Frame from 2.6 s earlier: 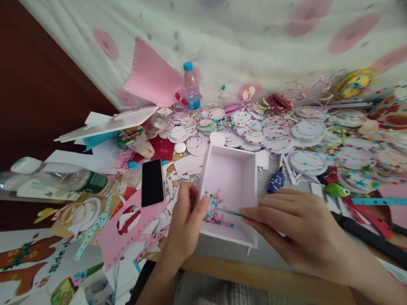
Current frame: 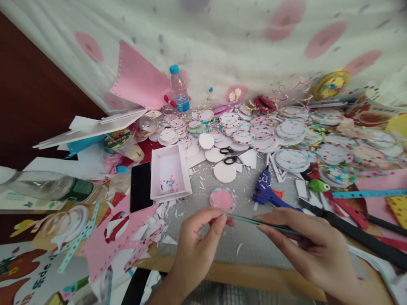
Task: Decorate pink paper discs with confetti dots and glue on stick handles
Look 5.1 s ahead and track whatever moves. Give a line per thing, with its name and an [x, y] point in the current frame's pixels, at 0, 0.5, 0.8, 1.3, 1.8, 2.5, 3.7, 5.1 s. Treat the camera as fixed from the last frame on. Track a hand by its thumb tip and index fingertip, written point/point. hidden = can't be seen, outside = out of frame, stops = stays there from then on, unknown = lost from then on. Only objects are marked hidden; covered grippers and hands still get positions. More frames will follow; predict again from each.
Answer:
teal tweezers: [262, 224] [229, 229] [203, 223] [206, 211] [210, 203] [213, 203] [207, 213] [249, 197]
blue hot glue gun: [268, 194] [268, 194] [268, 194] [283, 200] [255, 187] [252, 186] [286, 190] [268, 195]
left hand: [225, 216]/[233, 223] [230, 213]/[240, 238] [202, 199]/[206, 219] [211, 194]/[209, 211] [212, 193]/[210, 211] [216, 201]/[213, 217] [213, 199]/[210, 220] [212, 196]/[213, 217]
right hand: [262, 227]/[255, 223] [240, 245]/[219, 232] [273, 217]/[267, 197] [285, 210]/[287, 196] [244, 198]/[252, 202] [247, 199]/[253, 201] [269, 197]/[273, 193] [240, 195]/[243, 198]

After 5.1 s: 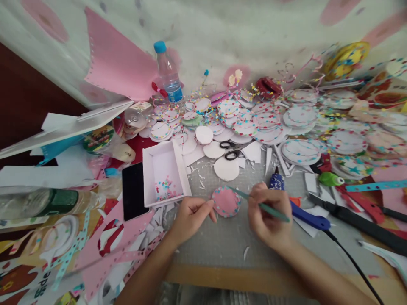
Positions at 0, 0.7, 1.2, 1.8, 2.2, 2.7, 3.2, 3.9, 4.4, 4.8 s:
teal tweezers: [259, 204] [243, 201] [245, 202] [241, 210] [242, 209] [261, 192] [185, 178] [166, 176] [186, 169] [190, 171]
left hand: [215, 200]/[217, 223] [222, 204]/[220, 209] [222, 203]/[218, 208] [223, 203]/[220, 210] [223, 204]/[219, 210] [222, 203]/[219, 209] [219, 205]/[222, 212] [215, 208]/[218, 217] [210, 220]/[209, 230] [146, 209]/[151, 203]
right hand: [248, 200]/[253, 206] [236, 202]/[241, 203] [238, 203]/[243, 205] [234, 210]/[236, 215] [236, 210]/[240, 214] [253, 190]/[257, 185] [184, 181]/[181, 179] [167, 176]/[164, 180] [184, 166]/[188, 164] [190, 169]/[194, 167]

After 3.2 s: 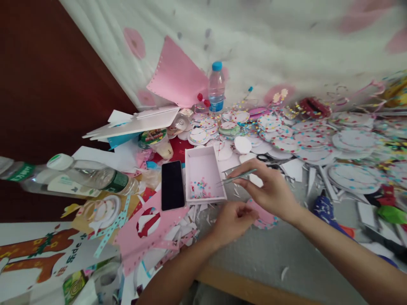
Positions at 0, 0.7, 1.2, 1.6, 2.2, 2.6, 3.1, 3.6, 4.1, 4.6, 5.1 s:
teal tweezers: [237, 177] [212, 174] [232, 170] [243, 172] [318, 218] [376, 267] [389, 302] [367, 295] outside [369, 302] [364, 298]
left hand: [259, 212]/[260, 220] [254, 214]/[256, 224] [254, 223]/[250, 233] [202, 197]/[203, 193] [273, 228]/[271, 233] [283, 237]/[276, 237] [284, 242]/[280, 240] [291, 251]/[289, 249] [291, 258]/[290, 260] [289, 257]/[287, 258] [286, 253]/[285, 257]
right hand: [235, 179]/[233, 178] [212, 174]/[210, 176] [232, 167]/[234, 166] [246, 169]/[245, 169] [330, 217]/[320, 211] [372, 259]/[369, 264] [367, 281]/[376, 287] [346, 286]/[365, 291] [354, 290]/[369, 300] [356, 290]/[367, 300] [352, 285]/[364, 297]

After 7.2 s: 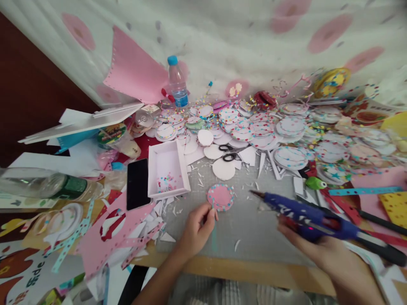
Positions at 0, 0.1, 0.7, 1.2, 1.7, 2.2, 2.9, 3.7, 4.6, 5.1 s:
teal tweezers: [214, 229] [213, 229] [214, 228] [214, 228] [212, 229] [220, 240] [241, 208] [234, 208] [234, 212] [253, 208]
blue hot glue gun: hidden [272, 217] [262, 214] [260, 214] [296, 212] [265, 200] [259, 213] stops
left hand: [215, 209]/[215, 223] [215, 210]/[215, 224] [217, 213]/[217, 229] [217, 214]/[217, 230] [215, 214]/[215, 229] [215, 212]/[221, 229] [215, 202]/[219, 216] [218, 198]/[220, 207] stops

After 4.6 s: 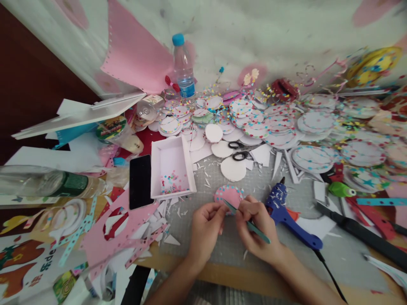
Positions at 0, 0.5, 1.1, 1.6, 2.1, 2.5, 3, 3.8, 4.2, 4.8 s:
teal tweezers: [246, 221] [273, 222] [245, 177] [177, 175] [169, 176] [179, 165] [286, 234] [320, 246] [311, 244] [257, 245]
left hand: [229, 204]/[229, 212] [229, 204]/[229, 213] [233, 239]/[235, 250] [233, 242]/[228, 252] [233, 243]/[225, 253] [232, 243]/[231, 253] [221, 227]/[230, 222] [254, 231]/[259, 231] [248, 230]/[255, 231] [252, 237]/[255, 258]
right hand: [239, 214]/[244, 222] [263, 219]/[269, 218] [235, 179]/[233, 177] [174, 177]/[175, 177] [166, 180]/[166, 180] [173, 168]/[178, 169] [271, 230]/[271, 231] [308, 240]/[303, 238] [298, 240]/[293, 238] [281, 269]/[270, 268]

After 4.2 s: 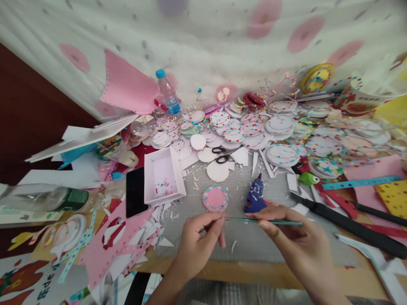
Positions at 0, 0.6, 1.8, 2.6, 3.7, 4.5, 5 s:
teal tweezers: [267, 220] [230, 230] [212, 237] [214, 241] [213, 242] [212, 240] [212, 243]
blue hot glue gun: [257, 199] [257, 199] [296, 215] [255, 220] [254, 220] [258, 224] [270, 197]
left hand: [223, 218]/[232, 221] [224, 223]/[232, 243] [212, 223]/[215, 236] [216, 228]/[217, 243] [215, 228]/[216, 243] [214, 228]/[213, 243] [212, 226]/[216, 240]
right hand: [257, 218]/[256, 219] [249, 246]/[237, 245] [272, 228]/[267, 224] [247, 235]/[257, 244] [246, 236]/[258, 246] [251, 238]/[259, 248] [270, 207]/[278, 195]

